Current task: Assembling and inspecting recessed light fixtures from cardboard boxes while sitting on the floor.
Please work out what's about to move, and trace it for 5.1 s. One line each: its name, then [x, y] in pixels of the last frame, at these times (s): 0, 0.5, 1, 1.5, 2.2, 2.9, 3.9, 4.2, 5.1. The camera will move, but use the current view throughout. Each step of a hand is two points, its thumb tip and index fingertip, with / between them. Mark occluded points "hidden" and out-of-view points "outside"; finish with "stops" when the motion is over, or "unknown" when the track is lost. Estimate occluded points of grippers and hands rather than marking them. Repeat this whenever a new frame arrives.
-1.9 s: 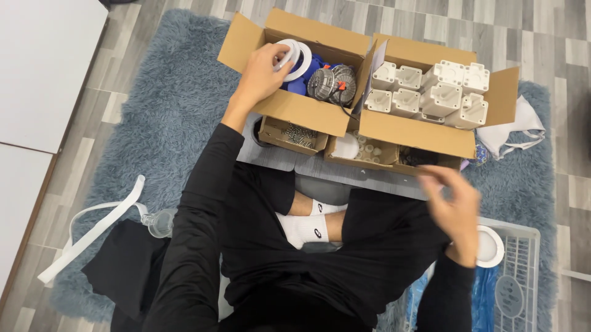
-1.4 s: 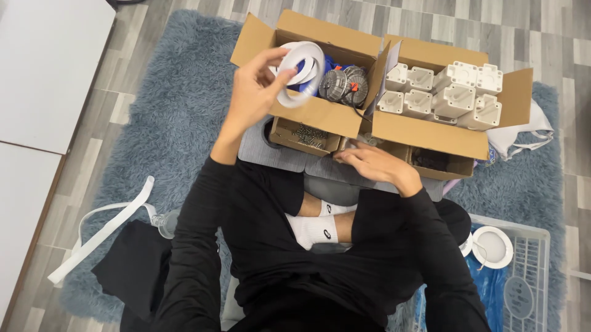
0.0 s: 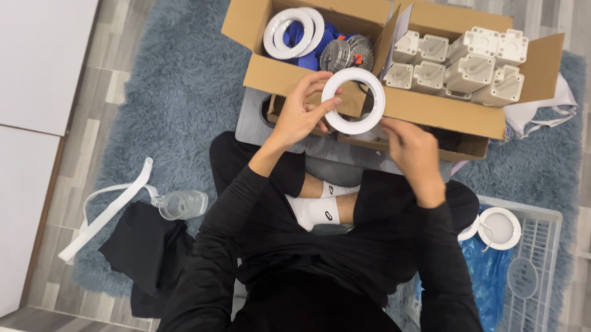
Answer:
white trim ring: [353, 101] [373, 118] [381, 124] [381, 126] [385, 117] [386, 114] stops
white diffuser disc: [371, 132] [382, 118] [381, 125] [381, 127] [385, 117] [386, 113] [391, 108] stops
grey finned lamp body with orange clips: [335, 56] [335, 56] [335, 56] [335, 56] [335, 56] [335, 56] [341, 52] [336, 35] [400, 126]
left hand: [338, 99]/[329, 72] [357, 122]/[350, 92] [360, 129]/[354, 102] [363, 132]/[357, 102] [383, 154]/[378, 110] [373, 143]/[382, 107] [335, 72]/[349, 40] [338, 62]/[346, 28] [378, 117]/[379, 99]
right hand: [386, 128]/[381, 126] [398, 118]/[410, 100] [390, 119]/[407, 98] [387, 125]/[400, 108] [394, 118]/[402, 101] [385, 126]/[398, 107] [398, 137]/[414, 115] [400, 136]/[415, 114] [405, 139]/[418, 120]

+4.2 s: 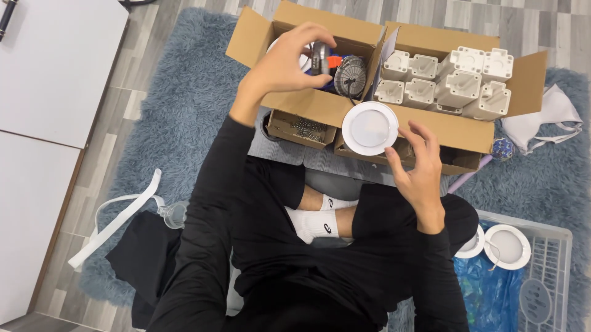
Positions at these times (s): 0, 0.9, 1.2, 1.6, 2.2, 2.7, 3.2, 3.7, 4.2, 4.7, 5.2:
white trim ring: [370, 128] [370, 128] [370, 128] [370, 128] [370, 128] [370, 128] [373, 129] [376, 135] [379, 187] [372, 211] [369, 227]
grey finned lamp body with orange clips: [319, 58] [382, 142] [380, 136] [378, 127] [368, 127] [370, 127] [379, 130] [378, 134] [372, 174] [362, 204] [360, 220]
left hand: [325, 81]/[331, 50] [361, 133]/[363, 115] [369, 145]/[367, 113] [370, 134]/[367, 103] [364, 131]/[361, 113] [362, 131]/[359, 113] [375, 149]/[394, 113] [377, 150]/[391, 115] [374, 197]/[390, 149] [368, 227]/[377, 179] [364, 233]/[369, 197]
right hand: [387, 151]/[401, 130] [390, 153]/[403, 136] [398, 140]/[403, 124] [395, 127]/[401, 114] [382, 125]/[385, 117] [382, 126]/[386, 117] [385, 127]/[394, 112] [386, 129]/[402, 118] [364, 212]/[413, 144] [355, 238]/[394, 170] [363, 250]/[389, 188]

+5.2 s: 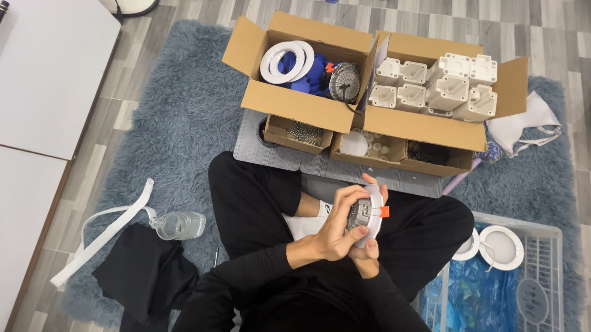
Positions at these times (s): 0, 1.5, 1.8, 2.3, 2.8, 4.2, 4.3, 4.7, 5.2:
white trim ring: [371, 216] [507, 257] [498, 250] [503, 244] stops
white diffuser disc: hidden [507, 257] [498, 250] [503, 244] stops
grey finned lamp body with orange clips: [360, 215] [496, 260] [486, 255] hidden hidden hidden hidden hidden hidden
white trim ring: [283, 63] [283, 63] [283, 63] [279, 65] [311, 78] [319, 113] [320, 113] [326, 113] [338, 117]
white diffuser disc: [354, 144] [354, 144] [354, 144] [354, 144] hidden hidden hidden [354, 144] [379, 138]
left hand: [365, 227]/[367, 193] [339, 216]/[349, 201] [309, 104]/[310, 91] [289, 80]/[290, 65] [301, 95]/[290, 55] [304, 115]/[301, 88] [304, 115]/[300, 88] [310, 114]/[307, 88] [317, 120]/[315, 97]
right hand: [365, 244]/[386, 184] [509, 269]/[512, 261] [508, 260]/[513, 260] [460, 172]/[461, 160] [337, 155]/[337, 153] [341, 150]/[343, 146] [354, 146]/[351, 139] [365, 145]/[363, 131] [391, 134]/[397, 124]

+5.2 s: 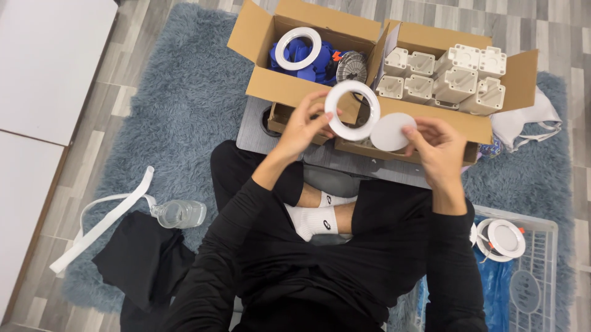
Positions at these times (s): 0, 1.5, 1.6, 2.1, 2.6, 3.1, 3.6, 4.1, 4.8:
white trim ring: [352, 111] [371, 128] [373, 125] [381, 117] [385, 121] [384, 121] [383, 124] [378, 137] [384, 122]
white diffuser disc: [392, 132] [370, 129] [372, 126] [379, 118] [381, 123] [380, 123] [378, 125] [375, 138] [388, 123]
grey finned lamp body with orange clips: [352, 68] [352, 68] [352, 68] [352, 68] [352, 68] [356, 76] [354, 68] [344, 80] [363, 122]
left hand: [330, 113]/[328, 91] [357, 131]/[351, 103] [360, 125]/[356, 97] [363, 116]/[365, 95] [344, 70]/[343, 56] [349, 91]/[358, 58] [356, 83]/[353, 54] [342, 93]/[330, 66] [358, 133]/[350, 103]
right hand: [402, 128]/[409, 119] [374, 131]/[392, 104] [374, 128]/[394, 103] [392, 108]/[397, 97] [390, 115]/[395, 104] [389, 127]/[397, 113] [394, 127]/[401, 114] [365, 144]/[374, 122] [373, 142]/[393, 111]

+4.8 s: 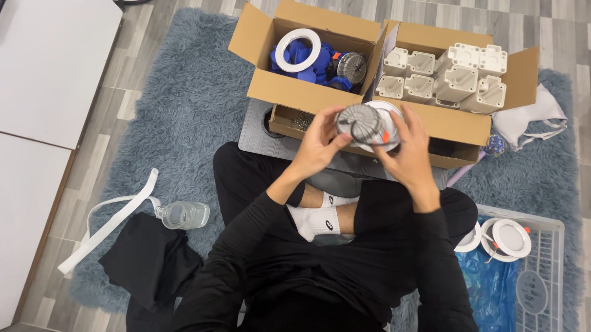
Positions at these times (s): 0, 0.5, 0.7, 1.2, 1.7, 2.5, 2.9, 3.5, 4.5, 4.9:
white trim ring: [378, 126] [380, 128] [380, 128] [380, 128] [380, 128] [380, 128] [383, 133] [390, 166] [341, 226] [354, 225]
grey finned lamp body with orange clips: [359, 124] [388, 139] [389, 132] [382, 123] [379, 125] [379, 130] [386, 134] [380, 155] [336, 222] [347, 221]
left hand: [353, 136]/[347, 105] [384, 161]/[380, 118] [377, 138]/[378, 110] [373, 123]/[374, 107] [369, 125]/[368, 114] [368, 132]/[382, 113] [380, 151]/[395, 111] [383, 174]/[394, 133] [337, 247]/[340, 203] [351, 250]/[353, 204]
right hand: [370, 144]/[391, 113] [405, 144]/[405, 130] [408, 135]/[409, 121] [395, 128]/[399, 112] [392, 130]/[394, 116] [390, 134]/[393, 120] [390, 133]/[394, 121] [379, 177]/[412, 146] [333, 247]/[352, 186] [349, 244]/[363, 189]

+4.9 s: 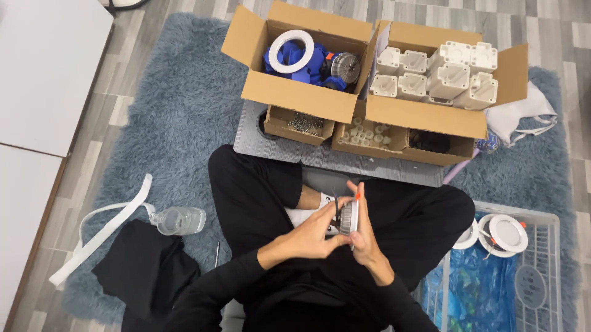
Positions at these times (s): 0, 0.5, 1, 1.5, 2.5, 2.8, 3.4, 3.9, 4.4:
white trim ring: [356, 218] [372, 235] [526, 252] [462, 242] [454, 245] stops
white diffuser disc: hidden [368, 237] [524, 253] [462, 243] [456, 244] stops
grey finned lamp body with orange clips: [347, 217] [349, 231] hidden hidden hidden hidden hidden hidden hidden
white trim ring: [291, 51] [291, 51] [291, 51] [291, 51] [305, 83] [312, 137] [314, 162] [306, 158] [310, 158]
left hand: [352, 244]/[352, 200] [360, 253]/[365, 213] [350, 223]/[362, 206] [312, 106]/[312, 93] [296, 87]/[290, 62] [296, 140]/[295, 118] [295, 166]/[294, 147] [289, 163]/[287, 145] [292, 163]/[289, 145]
right hand: [350, 238]/[360, 185] [384, 222]/[377, 211] [532, 270]/[531, 266] [466, 250]/[468, 245] [371, 171]/[371, 155] [336, 156]/[343, 156] [339, 155]/[344, 160] [341, 159]/[334, 163] [360, 155]/[352, 145]

